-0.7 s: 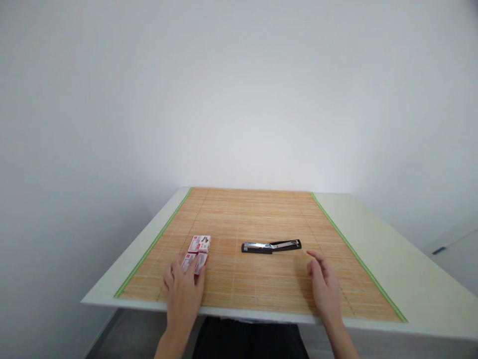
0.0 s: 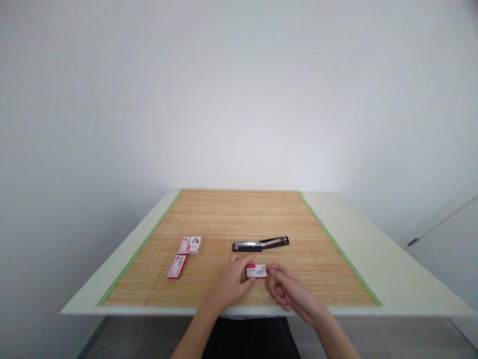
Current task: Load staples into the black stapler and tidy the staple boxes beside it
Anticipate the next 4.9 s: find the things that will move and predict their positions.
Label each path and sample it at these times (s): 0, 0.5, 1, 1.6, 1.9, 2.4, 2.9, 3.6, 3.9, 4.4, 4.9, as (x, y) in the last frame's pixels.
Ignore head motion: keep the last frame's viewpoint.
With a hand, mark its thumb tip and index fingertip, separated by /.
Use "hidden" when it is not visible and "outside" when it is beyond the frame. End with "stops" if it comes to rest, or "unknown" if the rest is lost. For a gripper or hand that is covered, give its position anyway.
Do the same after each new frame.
black stapler: (261, 244) (261, 244) (261, 244) (261, 244) (261, 244) (261, 244) (261, 244) (261, 244) (261, 246) (265, 254) (264, 253)
strip of metal staples: hidden hidden hidden hidden hidden (255, 265) (262, 269) (256, 267) (251, 264) (249, 254) (245, 255)
left hand: (252, 278)/(257, 255) (253, 278)/(257, 254) (255, 279)/(257, 255) (243, 279)/(244, 266) (244, 280)/(246, 266) (244, 279)/(245, 267) (245, 280)/(245, 264) (236, 255)/(234, 244) (242, 257)/(240, 248) (244, 264)/(242, 254) (244, 264)/(242, 254)
right hand: (270, 268)/(268, 272) (274, 267)/(266, 271) (274, 266)/(270, 269) (270, 276)/(266, 262) (255, 270)/(252, 272) (258, 266)/(257, 267) (271, 274)/(271, 264) (258, 274)/(255, 266) (253, 265)/(253, 264) (250, 256)/(249, 255) (253, 257)/(253, 265)

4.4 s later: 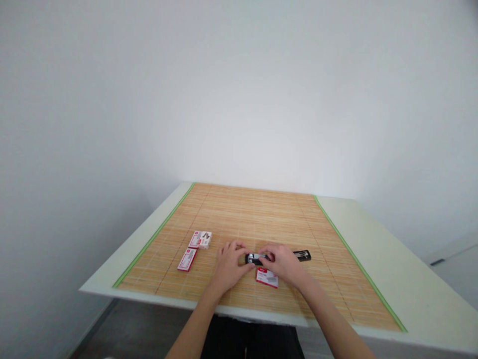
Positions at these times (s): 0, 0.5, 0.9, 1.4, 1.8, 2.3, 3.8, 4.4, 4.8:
black stapler: (276, 257) (276, 257) (275, 258) (268, 257) (257, 256) (265, 256) (261, 256) (276, 255) (274, 260)
red and white staple box: (267, 278) (267, 278) (267, 278) (267, 278) (267, 278) (267, 278) (267, 278) (254, 269) (246, 269)
left hand: (254, 265)/(252, 255) (254, 265)/(252, 254) (254, 266)/(252, 254) (254, 266)/(252, 254) (254, 265)/(253, 255) (254, 266)/(253, 255) (252, 262)/(253, 251) (258, 276)/(261, 261) (249, 285)/(249, 259)
right hand: (261, 258)/(260, 257) (264, 259)/(264, 268) (303, 254)/(302, 243) (285, 248)/(281, 240) (255, 258)/(255, 257) (269, 250)/(267, 242) (266, 258)/(261, 253) (280, 259)/(279, 256) (275, 268)/(273, 264)

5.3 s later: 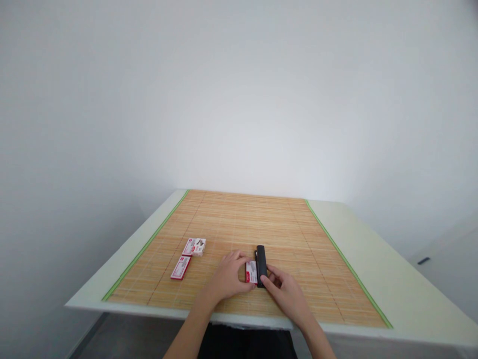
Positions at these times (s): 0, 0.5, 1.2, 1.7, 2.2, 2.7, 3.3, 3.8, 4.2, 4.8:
red staple box with white label: (189, 246) (189, 246) (209, 238) (250, 269) (252, 271) (252, 271) hidden hidden hidden hidden
red staple box with white label: (181, 267) (181, 267) (181, 267) (181, 267) (181, 267) (180, 267) (251, 269) stops
small white printed box: (199, 246) (199, 246) (199, 246) (199, 246) (199, 246) (199, 246) (199, 246) (199, 246) (216, 244) (252, 250)
left hand: (253, 288)/(255, 262) (228, 263)/(228, 243) (214, 248)/(212, 231) (253, 290)/(251, 262) (256, 296)/(252, 259) (175, 282)/(182, 254) (255, 284)/(251, 260) (233, 255)/(231, 244) (216, 239)/(214, 240) (251, 248)/(250, 249)
right hand: (264, 277)/(262, 269) (272, 271)/(270, 262) (267, 274)/(266, 266) (267, 275)/(265, 267) (266, 277)/(265, 266) (269, 274)/(269, 262) (266, 278)/(266, 268) (267, 277)/(269, 262) (259, 289)/(266, 260) (259, 287)/(265, 260)

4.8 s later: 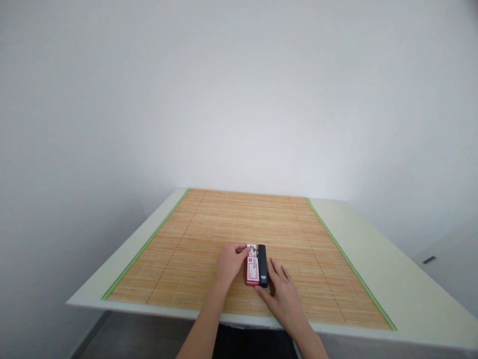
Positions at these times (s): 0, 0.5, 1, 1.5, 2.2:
black stapler: (262, 265) (262, 264) (299, 265) (321, 267) (321, 267)
red staple box with white label: (252, 269) (254, 268) (289, 266) (312, 268) (312, 270)
small white printed box: (252, 249) (252, 249) (284, 250) (304, 251) (304, 252)
left hand: (251, 247)/(250, 248) (250, 260)/(250, 253) (294, 269)/(284, 251) (318, 275)/(304, 252) (300, 273)/(298, 253)
right hand: (260, 287)/(265, 259) (260, 287)/(263, 260) (299, 287)/(298, 261) (322, 288)/(319, 267) (322, 287)/(320, 264)

